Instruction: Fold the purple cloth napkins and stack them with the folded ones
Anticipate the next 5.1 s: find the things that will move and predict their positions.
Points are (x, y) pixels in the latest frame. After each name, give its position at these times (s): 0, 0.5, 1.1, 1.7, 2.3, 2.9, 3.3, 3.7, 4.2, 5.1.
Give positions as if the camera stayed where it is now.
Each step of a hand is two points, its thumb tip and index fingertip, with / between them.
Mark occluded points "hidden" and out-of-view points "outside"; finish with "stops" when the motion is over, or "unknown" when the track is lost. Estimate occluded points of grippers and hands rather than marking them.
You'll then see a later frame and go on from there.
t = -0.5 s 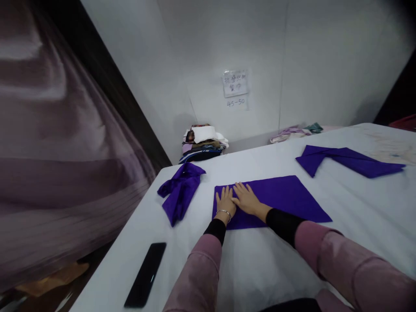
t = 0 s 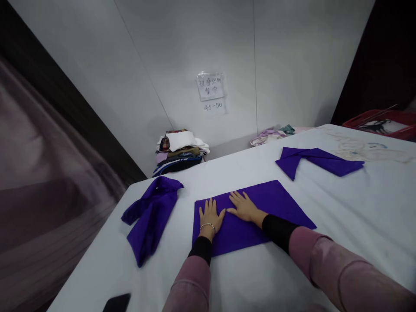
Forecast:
left hand: (224, 209)/(215, 201) (227, 211)/(217, 202) (222, 206)/(208, 201) (220, 208)/(206, 203) (217, 208)/(201, 207) (236, 204)/(225, 198) (215, 206)/(204, 203) (211, 206)/(200, 202) (224, 232)/(212, 219) (221, 228)/(210, 216)
right hand: (228, 210)/(229, 197) (270, 190)/(271, 181) unknown

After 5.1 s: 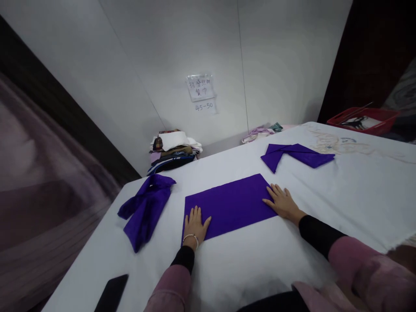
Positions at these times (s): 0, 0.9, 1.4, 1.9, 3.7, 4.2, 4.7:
left hand: (209, 217)/(199, 208) (251, 205)/(237, 196) (190, 225)/(178, 221) (191, 217)/(181, 213) (249, 189)/(239, 182) (198, 197)/(188, 195) (216, 209)/(206, 201)
right hand: (264, 200)/(267, 187) (271, 203)/(266, 200) unknown

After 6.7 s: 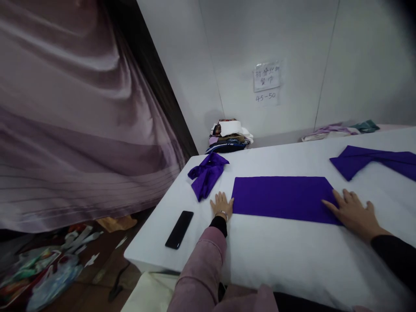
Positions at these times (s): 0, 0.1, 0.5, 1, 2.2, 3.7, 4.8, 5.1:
left hand: (232, 198)/(223, 193) (231, 198)/(223, 192) (231, 199)/(223, 193) (230, 200)/(224, 194) (253, 181)/(245, 176) unknown

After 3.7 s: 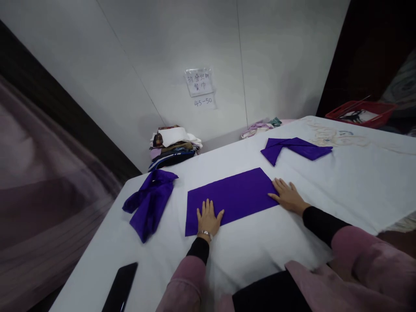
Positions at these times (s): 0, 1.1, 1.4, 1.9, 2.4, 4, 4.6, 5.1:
purple cloth napkin: (230, 198) (230, 198) (230, 198) (230, 198) (230, 198) (230, 198) (230, 198) (238, 214)
right hand: (270, 195)/(272, 182) (272, 201)/(267, 196) (274, 201)/(268, 197) (251, 203)/(246, 199) (233, 192)/(233, 182) (282, 206)/(277, 199) (225, 239)/(214, 223) (217, 261)/(205, 242)

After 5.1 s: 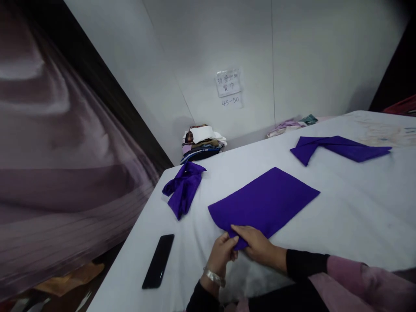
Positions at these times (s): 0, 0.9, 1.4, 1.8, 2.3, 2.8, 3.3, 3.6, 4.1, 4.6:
purple cloth napkin: (263, 205) (281, 198) (282, 199) (281, 199) (284, 199) (284, 197) (285, 194) stops
left hand: (237, 233)/(235, 242) (250, 199)/(251, 201) (254, 184)/(251, 185) (254, 188)/(250, 188) (254, 189)/(252, 187) (255, 188)/(253, 186) (259, 186)/(257, 183) (303, 223)/(295, 213) (302, 230)/(297, 230) (281, 206)/(281, 197)
right hand: (241, 245)/(229, 226) (300, 189)/(298, 188) (300, 188)/(299, 185) (299, 188)/(297, 185) (303, 186)/(301, 181) (311, 185)/(308, 181) (323, 183)/(316, 179) (318, 182)/(314, 182) (316, 186)/(310, 183) (282, 212)/(277, 194)

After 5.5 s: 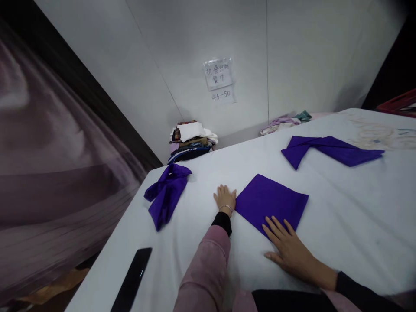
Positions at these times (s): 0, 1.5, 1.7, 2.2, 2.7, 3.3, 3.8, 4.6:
left hand: (236, 191)/(229, 186) (269, 224)/(260, 205) (268, 221)/(260, 204) (255, 208)/(246, 195) (251, 207)/(243, 195) (248, 204)/(245, 192) (248, 203)/(244, 193) (253, 203)/(247, 192)

